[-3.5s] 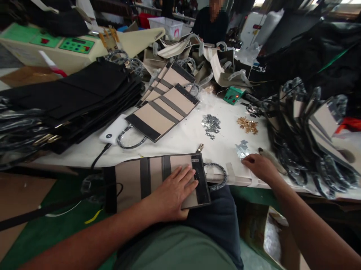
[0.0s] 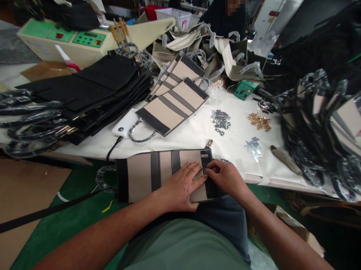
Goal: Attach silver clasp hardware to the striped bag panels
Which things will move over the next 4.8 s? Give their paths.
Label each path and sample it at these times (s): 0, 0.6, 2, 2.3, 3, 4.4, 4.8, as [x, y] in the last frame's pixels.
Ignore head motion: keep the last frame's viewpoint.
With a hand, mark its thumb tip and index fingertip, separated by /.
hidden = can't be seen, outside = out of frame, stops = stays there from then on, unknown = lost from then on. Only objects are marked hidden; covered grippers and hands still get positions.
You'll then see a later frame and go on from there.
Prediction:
tape-wrapped hand tool: [285, 158] [285, 158] [282, 152] [304, 150] [224, 161] [217, 165] [208, 166]
right hand: [208, 170]/[207, 171] [213, 172]/[210, 171] [269, 150]/[274, 147] [310, 144]/[304, 142] [243, 143]/[236, 156] [211, 155]/[215, 168] [202, 158]/[208, 169]

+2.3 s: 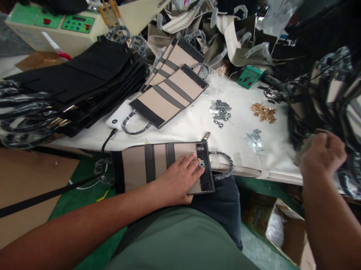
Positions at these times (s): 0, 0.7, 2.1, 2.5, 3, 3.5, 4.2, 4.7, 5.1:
beige and black striped bag panel with handles: [164, 168] [164, 167] [161, 168] [161, 168] [162, 168] [160, 169] [220, 191] [259, 193] [228, 194]
small silver clasp plate: [201, 164] [201, 164] [200, 167] [200, 167] [200, 167] [200, 167] [262, 161] [231, 163] [192, 164]
tape-wrapped hand tool: [307, 144] [215, 154] [204, 159] [194, 161] [212, 162] [224, 209] outside [313, 124] [213, 136]
left hand: [192, 197]/[203, 169] [193, 196]/[203, 169] [193, 198]/[197, 171] [193, 198]/[198, 170] [193, 198]/[197, 171] [189, 196]/[198, 172] [205, 156]/[197, 161] [223, 198]/[244, 192] [182, 173]/[201, 176]
right hand: [316, 137]/[309, 135] [237, 136]/[230, 149] [200, 149]/[205, 162] [191, 151]/[198, 163] [201, 152]/[206, 164] [214, 188]/[214, 195] [320, 197]/[309, 181] [253, 143]/[249, 140] [202, 144]/[201, 144]

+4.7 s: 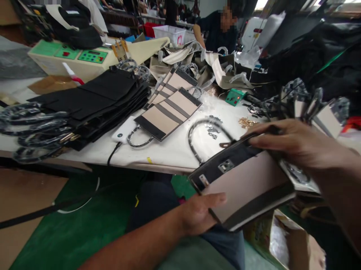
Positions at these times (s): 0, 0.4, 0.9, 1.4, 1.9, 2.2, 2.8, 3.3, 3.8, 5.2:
beige and black striped bag panel with handles: [248, 186] [227, 195] [218, 208] [222, 187] [217, 186] [221, 188] [223, 188] [229, 187] [228, 182] [226, 183]
small silver clasp plate: [226, 166] [193, 172] [188, 177] [194, 168] [191, 175] [192, 181] [192, 174] [194, 173] hidden hidden
tape-wrapped hand tool: [271, 132] [211, 146] [207, 155] [202, 146] [203, 150] [201, 157] [202, 147] [208, 166] [199, 169] [194, 165]
left hand: [221, 192]/[238, 189] [185, 180]/[202, 183] [171, 182]/[183, 182] [185, 193]/[191, 219] [179, 194]/[188, 181] [183, 205]/[190, 189] [190, 191]/[194, 182] [194, 191]/[196, 178] stops
right hand: [239, 148]/[237, 147] [201, 153]/[200, 153] [198, 159]/[195, 158] [196, 151]/[193, 150] [196, 158]/[193, 158] [196, 164]/[193, 164] [195, 149]/[196, 149] [221, 154]/[217, 163] [190, 164]/[190, 173] [194, 162]/[195, 173]

